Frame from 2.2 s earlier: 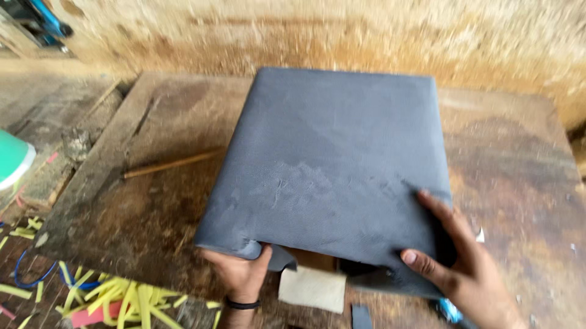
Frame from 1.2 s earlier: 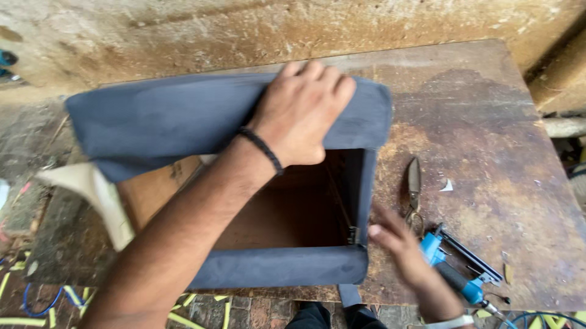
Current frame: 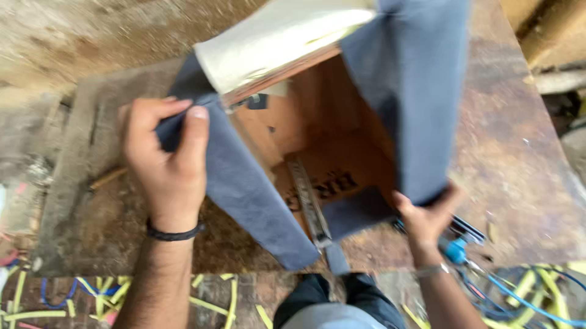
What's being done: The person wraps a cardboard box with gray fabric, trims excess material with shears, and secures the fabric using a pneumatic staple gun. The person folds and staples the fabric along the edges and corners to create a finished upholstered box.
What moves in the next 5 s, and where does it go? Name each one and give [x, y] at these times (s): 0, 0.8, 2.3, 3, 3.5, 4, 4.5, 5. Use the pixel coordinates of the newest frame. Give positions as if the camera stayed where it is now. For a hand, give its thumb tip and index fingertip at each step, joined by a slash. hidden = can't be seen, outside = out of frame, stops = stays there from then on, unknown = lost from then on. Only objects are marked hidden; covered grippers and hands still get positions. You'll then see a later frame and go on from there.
gray fabric-covered box: [316, 128] [290, 146] [284, 154] [303, 157] [303, 165] [322, 168] stops
blue pneumatic staple gun: [458, 243] [411, 247] [315, 225] [300, 229] [300, 240] [420, 316] [469, 297] [480, 199]
left hand: [200, 111]/[183, 112] [197, 101]/[178, 89] [199, 143]/[179, 139] [233, 204]/[215, 198] [226, 234]/[219, 217] [271, 224]/[247, 175] [305, 306]/[303, 260] [357, 300]/[344, 260]
right hand: [393, 195]/[437, 182] [415, 274]/[423, 248] [320, 234]/[332, 249] [305, 238]/[318, 238] [305, 242]/[317, 231] [414, 313]/[421, 287] [464, 282]/[459, 269] [457, 201]/[463, 177]

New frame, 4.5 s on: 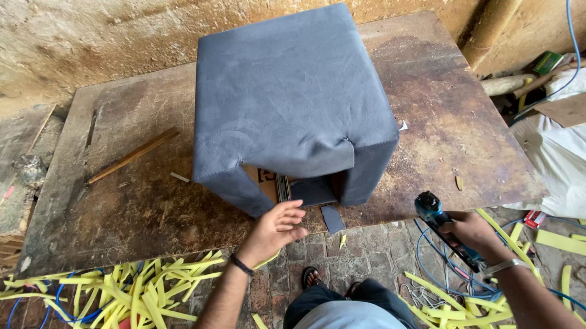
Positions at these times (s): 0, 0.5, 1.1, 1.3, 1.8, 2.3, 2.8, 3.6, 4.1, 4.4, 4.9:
blue pneumatic staple gun: [444, 227] [444, 149] [448, 152] stops
large brass-handled shears: hidden [395, 119] [392, 114] [392, 115] [405, 139] [392, 237] [287, 248] [292, 238] [296, 236] [300, 234] [370, 179]
left hand: [305, 230]/[300, 204] [346, 201]/[333, 179] [299, 169]/[299, 173] [296, 169]/[297, 174] [285, 176]/[277, 174] [291, 166]/[286, 165] [289, 182]/[291, 189] [296, 185]/[297, 188] [296, 184]/[297, 190] [296, 185]/[298, 189] [291, 190]/[295, 194]
right hand: [443, 228]/[438, 220] [430, 167]/[432, 145] [365, 138]/[367, 135] [369, 148]/[370, 144] [381, 162]/[398, 151] [398, 258]/[402, 263] [311, 292]/[320, 284] [308, 268]/[321, 276] [309, 269]/[323, 280] [313, 267]/[322, 276] [416, 200]/[434, 193]

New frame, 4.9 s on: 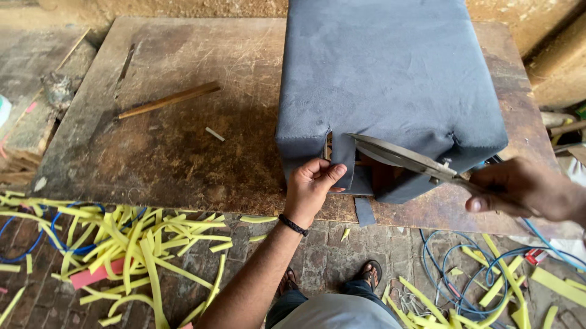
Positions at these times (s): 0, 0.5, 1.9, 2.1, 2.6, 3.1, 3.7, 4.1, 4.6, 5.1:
blue pneumatic staple gun: [487, 164] [487, 164] [487, 164] [487, 164] [487, 164] [476, 159] [450, 230] [366, 201] [361, 190] [365, 191]
large brass-handled shears: [440, 171] [436, 153] [409, 56] stops
small gray fabric offcut with cream backing: [343, 157] [339, 164] [300, 212] stops
left hand: [341, 166]/[341, 171] [339, 173]/[338, 179] [337, 128]/[335, 124] [345, 129]/[348, 114] [341, 128]/[347, 116] [329, 134]/[336, 118] [334, 134]/[343, 123] [335, 136]/[348, 123] [343, 132]/[359, 123] [343, 130]/[360, 122]
right hand: [464, 205]/[482, 203] [474, 183]/[483, 175] [353, 129]/[346, 141] [351, 129]/[343, 140] [434, 209]/[440, 206] [449, 182]/[471, 160] [424, 235]/[430, 224] [342, 217]/[349, 204] [341, 199]/[348, 188] [345, 206]/[351, 192]

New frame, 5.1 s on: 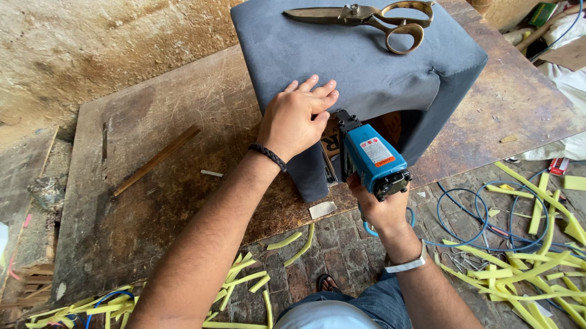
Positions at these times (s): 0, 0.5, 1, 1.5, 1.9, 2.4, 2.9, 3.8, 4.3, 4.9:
blue pneumatic staple gun: [371, 157] [357, 157] [387, 178] [468, 159] [458, 130] [467, 127] stops
left hand: [326, 111]/[338, 97] [309, 101]/[332, 100] [300, 104]/[324, 97] [388, 142]/[360, 124] [388, 115]/[362, 81] [410, 110]/[405, 106] [388, 113]/[392, 112] [399, 97]/[394, 90] [396, 95]/[389, 94] [390, 113]/[384, 108]
right hand: [359, 182]/[358, 167] [342, 180]/[346, 166] [373, 200]/[376, 188] [454, 164]/[462, 166] [447, 150]/[451, 122] [469, 83]/[472, 64] [388, 58]/[386, 52] [396, 61]/[392, 60] [495, 63]/[488, 69] [463, 154]/[466, 122]

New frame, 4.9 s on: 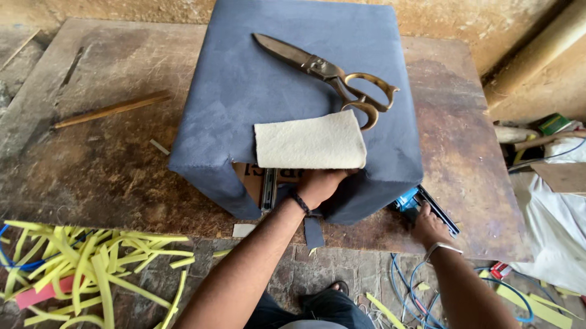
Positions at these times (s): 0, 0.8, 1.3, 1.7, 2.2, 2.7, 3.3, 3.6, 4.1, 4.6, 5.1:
blue pneumatic staple gun: [421, 207] [351, 210] [355, 203] [395, 283] [362, 283] [339, 279] [307, 182] [312, 178] [308, 178] [301, 178] [309, 181]
left hand: [354, 167]/[352, 159] [399, 162]/[402, 151] [404, 168]/[411, 156] [380, 167]/[380, 156] [346, 166]/[356, 154] [364, 169]/[376, 154] [324, 168]/[332, 146] [294, 175]/[306, 155] [266, 186]/[290, 170] [259, 191]/[285, 178] [303, 182]/[318, 177]
right hand: [410, 227]/[427, 200] [347, 246]/[374, 194] [352, 240]/[383, 218] [363, 285]/[386, 311] [353, 284]/[363, 288] [361, 275]/[322, 262] [313, 163]/[298, 168] [311, 153]/[308, 162] [313, 149]/[304, 161] [344, 165]/[316, 152] [308, 163]/[307, 169]

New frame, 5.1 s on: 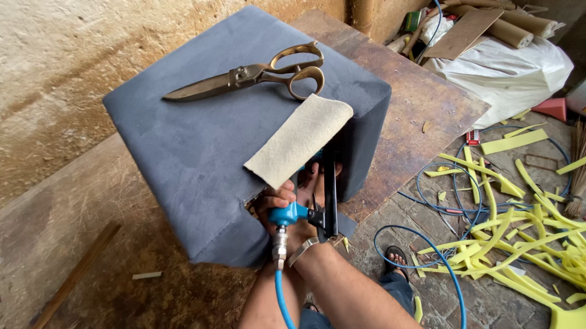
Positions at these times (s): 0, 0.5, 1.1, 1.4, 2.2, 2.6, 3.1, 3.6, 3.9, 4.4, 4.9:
blue pneumatic staple gun: [304, 190] [300, 190] [309, 201] [315, 196] [314, 215] [312, 208] [362, 251] [396, 147] [375, 135] [401, 135] [401, 135]
large brass-handled shears: [253, 75] [253, 75] [253, 75] [253, 75] [253, 75] [253, 75] [253, 75] [253, 75] [253, 75] [276, 93] [386, 96]
left hand: [300, 195]/[307, 181] [299, 235]/[305, 223] [302, 198]/[308, 193] [307, 193]/[312, 190] [297, 310]/[302, 305] [280, 306]/[284, 298] [333, 205]/[315, 176] [313, 188]/[317, 178] [317, 201]/[324, 196] [334, 180]/[321, 177] [346, 187]/[347, 188]
right hand: [289, 178]/[294, 183] [287, 181]/[289, 189] [322, 182]/[293, 185] [330, 179]/[302, 181] [325, 197]/[298, 206] [326, 191]/[300, 197] [363, 246]/[350, 256] [390, 150]/[402, 147] [369, 138]/[380, 130] [321, 96]/[302, 79] [394, 107]/[396, 93]

